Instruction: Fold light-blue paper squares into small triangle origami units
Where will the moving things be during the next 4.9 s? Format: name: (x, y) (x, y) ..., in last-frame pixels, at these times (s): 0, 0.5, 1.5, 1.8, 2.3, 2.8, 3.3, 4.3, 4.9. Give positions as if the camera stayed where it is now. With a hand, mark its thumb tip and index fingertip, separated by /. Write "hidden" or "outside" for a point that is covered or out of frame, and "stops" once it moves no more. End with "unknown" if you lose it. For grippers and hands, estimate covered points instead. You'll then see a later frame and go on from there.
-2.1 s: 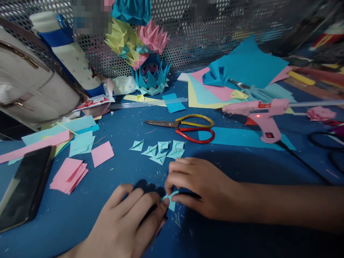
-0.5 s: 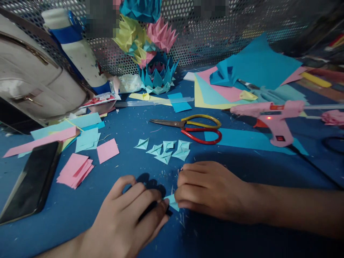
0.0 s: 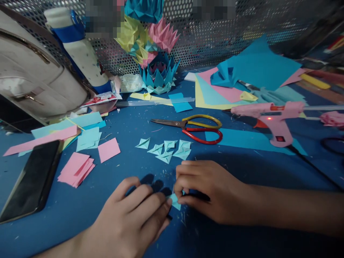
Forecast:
light-blue folded paper unit: (175, 201) (175, 201) (176, 200) (175, 202) (176, 199) (177, 199) (177, 199) (176, 203) (165, 200)
left hand: (171, 212)/(172, 205) (170, 215)/(175, 204) (168, 209)/(174, 207) (168, 209)/(172, 207) (165, 225)/(174, 207) (167, 222)/(178, 207) (167, 202)/(178, 201) (171, 201)/(174, 208) (166, 199)/(173, 194)
right hand: (180, 197)/(182, 199) (182, 197)/(182, 199) (179, 196)/(177, 193) (176, 197)/(178, 199) (187, 203)/(187, 194) (192, 196)/(188, 189) (193, 203)/(185, 194) (188, 213)/(186, 209) (187, 205)/(182, 208)

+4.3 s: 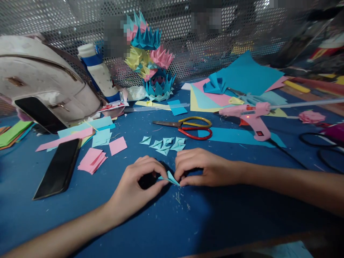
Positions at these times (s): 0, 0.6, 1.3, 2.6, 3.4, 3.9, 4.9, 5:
light-blue folded paper unit: (171, 178) (162, 176) (154, 149) (152, 134) stops
light-blue paper square: (101, 139) (101, 139) (101, 139) (101, 134) (178, 175) (178, 184) stops
left hand: (167, 178)/(169, 182) (163, 176)/(169, 172) (153, 150)/(159, 148) (108, 127)/(107, 120) (178, 173)/(172, 177) (168, 171)/(172, 177) (172, 184)/(180, 185) (172, 183)/(180, 185)
right hand: (180, 186)/(179, 185) (179, 180)/(176, 185) (180, 182)/(178, 187) (181, 184)/(178, 187) (178, 167)/(183, 167) (183, 180)/(180, 178) (190, 184)/(185, 184) (190, 184)/(184, 185)

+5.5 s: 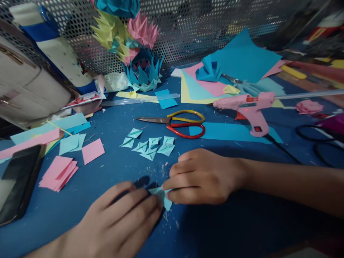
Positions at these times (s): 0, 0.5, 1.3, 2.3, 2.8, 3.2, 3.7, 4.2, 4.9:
left hand: (145, 225)/(162, 210) (147, 210)/(155, 200) (144, 202)/(147, 197) (146, 201)/(148, 192) (156, 228)/(159, 204) (154, 217)/(164, 199) (152, 217)/(164, 200) (147, 226)/(162, 201) (148, 222)/(161, 197)
right hand: (175, 197)/(170, 196) (173, 203)/(172, 200) (171, 204)/(172, 200) (172, 204)/(174, 202) (172, 202)/(170, 199) (171, 202)/(168, 196) (170, 201)/(162, 197) (171, 208)/(157, 192) (164, 207)/(163, 188)

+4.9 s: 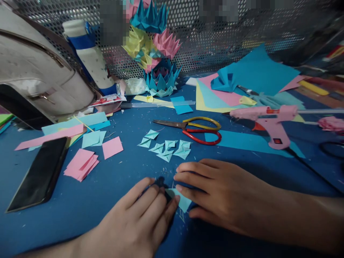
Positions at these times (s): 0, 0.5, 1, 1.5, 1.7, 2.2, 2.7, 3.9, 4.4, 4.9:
left hand: (170, 220)/(179, 199) (173, 208)/(176, 190) (180, 196)/(174, 186) (172, 183)/(168, 187) (169, 181)/(166, 189) (170, 202)/(179, 201) (176, 204)/(177, 206) (176, 236)/(180, 215) (175, 212)/(181, 207) (179, 195)/(170, 195)
right hand: (183, 208)/(181, 191) (198, 210)/(209, 201) (183, 187)/(188, 187) (182, 188)/(190, 188) (184, 190)/(189, 184) (197, 202)/(188, 199) (197, 198)/(188, 198) (175, 213)/(160, 190) (202, 209)/(209, 202) (185, 189)/(203, 194)

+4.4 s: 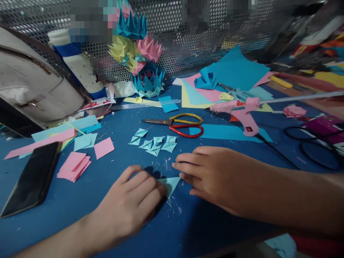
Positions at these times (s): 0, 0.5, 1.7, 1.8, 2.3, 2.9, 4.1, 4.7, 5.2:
light-blue paper square: (170, 186) (168, 183) (163, 182) (163, 181) (162, 180) (164, 180) (164, 180) (173, 182) (166, 176)
left hand: (160, 195)/(167, 192) (165, 182)/(157, 184) (150, 199)/(158, 190) (149, 201)/(157, 188) (149, 182)/(153, 181) (156, 205)/(163, 186) (159, 184)/(157, 175) (166, 172)/(158, 177) (159, 171)/(160, 170)
right hand: (187, 192)/(193, 186) (170, 176)/(186, 178) (174, 177)/(162, 180) (174, 178)/(163, 180) (172, 176)/(161, 177) (174, 183)/(161, 180) (171, 191)/(163, 175) (167, 176)/(161, 171) (170, 170)/(165, 169)

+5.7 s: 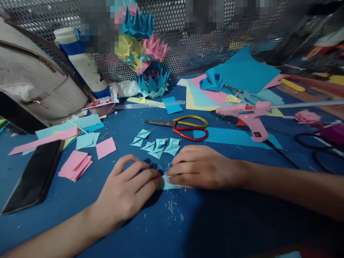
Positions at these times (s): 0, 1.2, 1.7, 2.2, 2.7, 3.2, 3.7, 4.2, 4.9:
light-blue paper square: (169, 183) (168, 182) (168, 181) (170, 181) (173, 186) (165, 185) (169, 180) (170, 173) (172, 175)
left hand: (157, 182)/(163, 179) (155, 201)/(165, 192) (155, 202)/(166, 189) (166, 182)/(165, 176) (166, 179)/(161, 189) (154, 173)/(163, 185) (156, 167)/(168, 178) (162, 167)/(172, 163) (167, 168)/(176, 161)
right hand: (176, 182)/(168, 181) (175, 193)/(166, 180) (182, 191)/(189, 190) (168, 197)/(171, 174) (168, 181)/(172, 186) (169, 180)/(168, 176) (166, 180)/(171, 179) (167, 172)/(173, 172) (168, 176)/(176, 174)

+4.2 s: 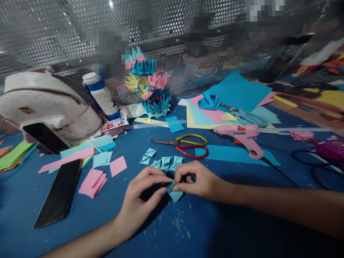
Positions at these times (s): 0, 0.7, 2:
light-blue paper square: (174, 191) (176, 193) (177, 203)
left hand: (167, 187)/(175, 183) (171, 187)/(178, 182) (170, 197)/(173, 206)
right hand: (171, 191)/(177, 190) (172, 194)/(180, 192) (171, 203)/(171, 193)

